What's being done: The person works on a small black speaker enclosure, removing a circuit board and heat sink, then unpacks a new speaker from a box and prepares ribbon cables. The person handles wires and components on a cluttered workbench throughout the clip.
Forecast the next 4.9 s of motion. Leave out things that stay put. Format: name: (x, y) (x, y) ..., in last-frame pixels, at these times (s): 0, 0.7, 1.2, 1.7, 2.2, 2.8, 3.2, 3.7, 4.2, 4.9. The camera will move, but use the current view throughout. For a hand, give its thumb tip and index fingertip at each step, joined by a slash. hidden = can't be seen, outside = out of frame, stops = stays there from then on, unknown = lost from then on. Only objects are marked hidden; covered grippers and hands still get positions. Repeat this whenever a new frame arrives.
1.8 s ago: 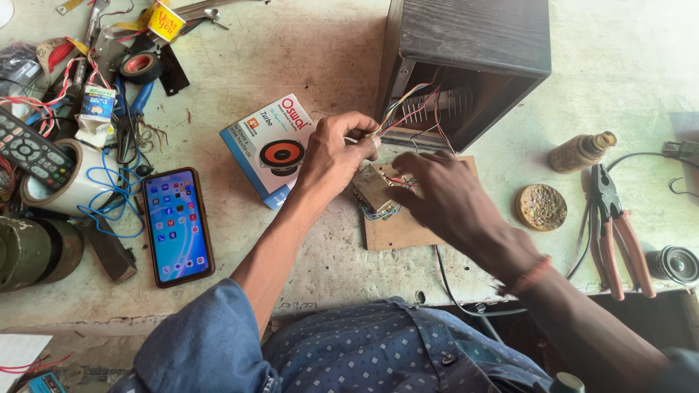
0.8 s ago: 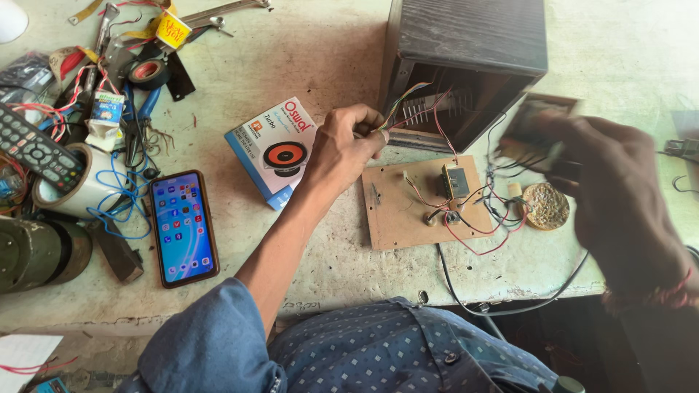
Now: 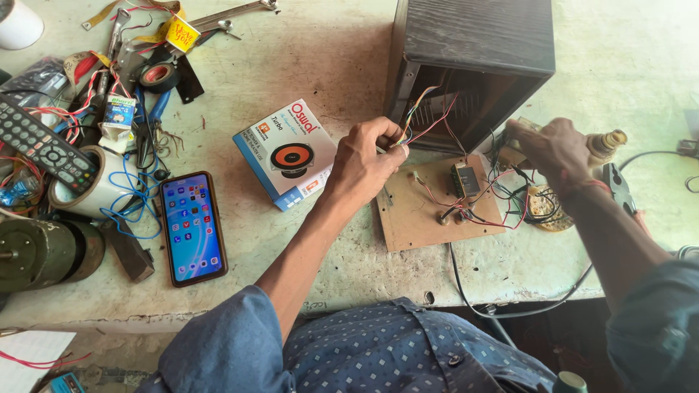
green circuit board with heat sink: (435, 111) (435, 111) hidden hidden hidden hidden hidden (333, 101) (355, 103) (339, 110)
bunch of thin colored wires: (422, 114) (455, 126) (502, 121) (506, 120) (509, 120) (497, 125) (500, 127) (479, 132) (482, 135) (448, 117)
left hand: (405, 146)/(402, 145) (458, 178)/(457, 178) (438, 127)/(443, 116) (449, 83)/(447, 70) (449, 97)/(442, 85) (449, 121)/(455, 69) (441, 167)/(470, 108) (330, 130)/(298, 88) (337, 109)/(331, 85) (322, 142)/(300, 119)
right hand: (510, 126)/(532, 150) (452, 149)/(438, 163) (513, 170)/(497, 152) (518, 156)/(502, 148) (528, 154)/(507, 152) (523, 156)/(507, 154) (525, 159)/(511, 145) (496, 164)/(489, 159) (501, 167)/(496, 163) (425, 165)/(427, 141)

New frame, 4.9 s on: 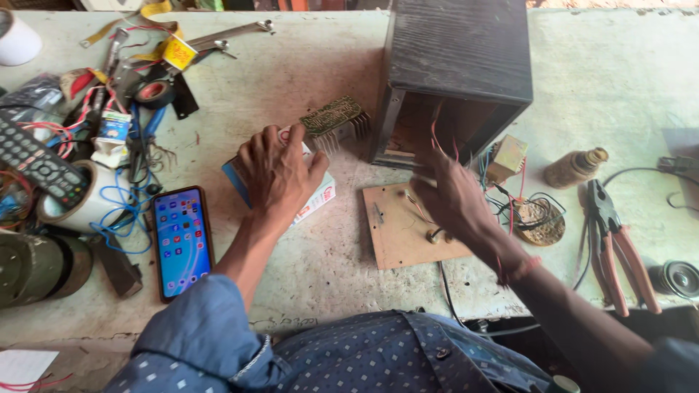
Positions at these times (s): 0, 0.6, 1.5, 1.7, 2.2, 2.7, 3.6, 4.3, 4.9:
bunch of thin colored wires: (439, 133) hidden hidden (443, 139) (453, 147) (440, 136) (441, 152) (453, 158) (444, 157)
left hand: (319, 155)/(298, 133) (323, 158)/(299, 139) (322, 158)/(300, 142) (322, 150)/(304, 129) (456, 126)/(443, 133) (429, 116)/(424, 121) (409, 141)/(408, 114) (456, 134)/(464, 144) (432, 137)/(434, 133)
right hand: (417, 178)/(419, 155) (414, 106)/(409, 104) (437, 136)/(427, 150) (435, 150)/(425, 164) (437, 159)/(433, 175) (436, 154)/(436, 135) (458, 185)/(456, 171) (439, 184)/(432, 194) (451, 91)/(449, 98)

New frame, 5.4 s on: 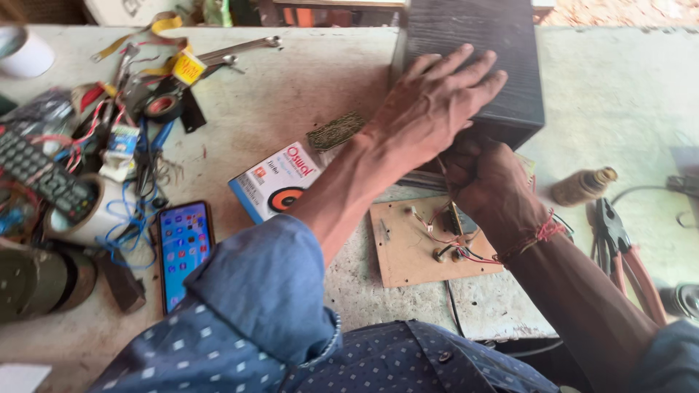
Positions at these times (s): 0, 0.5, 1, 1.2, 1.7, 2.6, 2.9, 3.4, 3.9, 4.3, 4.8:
bunch of thin colored wires: (446, 175) (449, 184) (468, 172) (465, 174) (473, 166) (466, 169) (465, 172) (461, 174) (449, 175) (427, 159) (443, 160)
left hand: (470, 105)/(501, 71) (454, 104)/(479, 76) (463, 108)/(451, 92) (461, 89)/(448, 73) (458, 77)/(449, 58) (437, 135)/(434, 110) (435, 148)/(425, 128) (437, 137)/(441, 138) (428, 169)/(425, 162) (413, 169)/(417, 171) (417, 152)/(379, 114)
right hand: (468, 135)/(477, 138) (472, 171)/(466, 169) (490, 185)/(470, 190) (496, 190)/(476, 191) (505, 185)/(483, 187) (497, 191)/(488, 193) (494, 192)/(487, 194) (496, 194)/(491, 193) (470, 199)/(466, 186) (446, 173)/(440, 151) (420, 177)/(421, 153)

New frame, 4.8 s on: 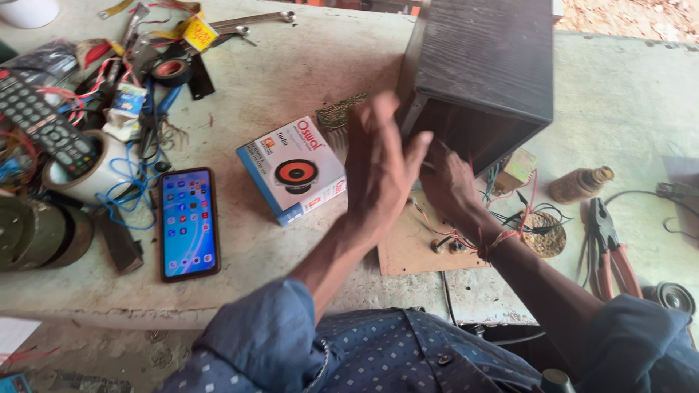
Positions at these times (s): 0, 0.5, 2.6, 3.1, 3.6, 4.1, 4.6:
black speaker enclosure: (481, 87) (486, 70) hidden hidden (504, 63) (488, 70) (475, 68)
bunch of thin colored wires: (446, 151) (474, 127) (449, 85) hidden hidden hidden hidden
left hand: (425, 137)/(392, 95) (466, 31)/outside unknown
right hand: (423, 166)/(425, 142) (465, 174)/(461, 142) (472, 67)/(465, 68) (469, 59)/(456, 56) (457, 60)/(442, 45) (425, 118)/(425, 110) (417, 147)/(418, 127)

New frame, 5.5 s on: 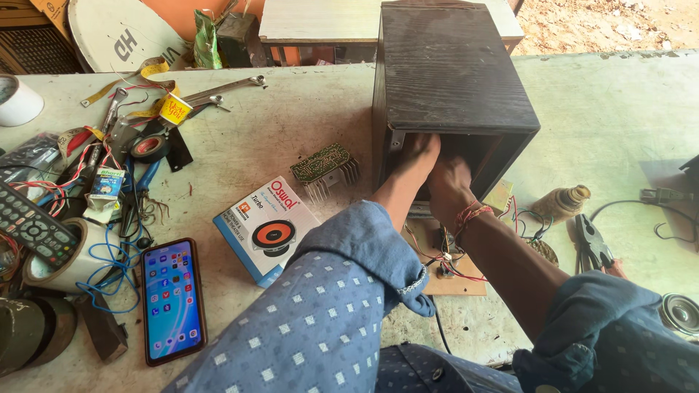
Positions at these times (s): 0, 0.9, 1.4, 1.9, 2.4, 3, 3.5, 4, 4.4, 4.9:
black speaker enclosure: (450, 104) (450, 104) (450, 104) (431, 103) (444, 103) (436, 118) (439, 106) stops
left hand: (438, 130)/(431, 127) (434, 124)/(431, 123) (433, 132)/(434, 129) (419, 136)/(418, 127) unknown
right hand: (439, 195)/(434, 180) (417, 159)/(426, 144) (440, 196)/(432, 177) (439, 204)/(434, 194) (443, 201)/(431, 190) (433, 191)/(425, 183) (416, 164)/(408, 164) (432, 190)/(429, 176) (435, 194)/(432, 182) (432, 194)/(426, 179)

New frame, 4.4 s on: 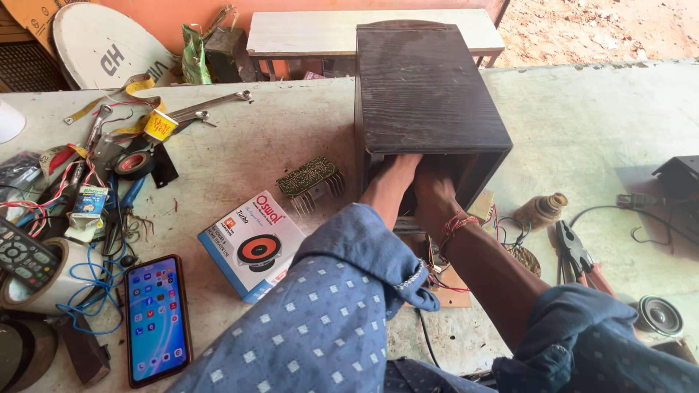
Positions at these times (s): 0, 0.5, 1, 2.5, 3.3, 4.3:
black speaker enclosure: (426, 120) (426, 120) (426, 120) (414, 113) (432, 126) (424, 129)
right hand: (426, 208)/(422, 196) (423, 207)/(417, 192) (423, 191)/(420, 196) (412, 158)/(418, 158) (422, 143)/(423, 145) (399, 153)/(397, 140)

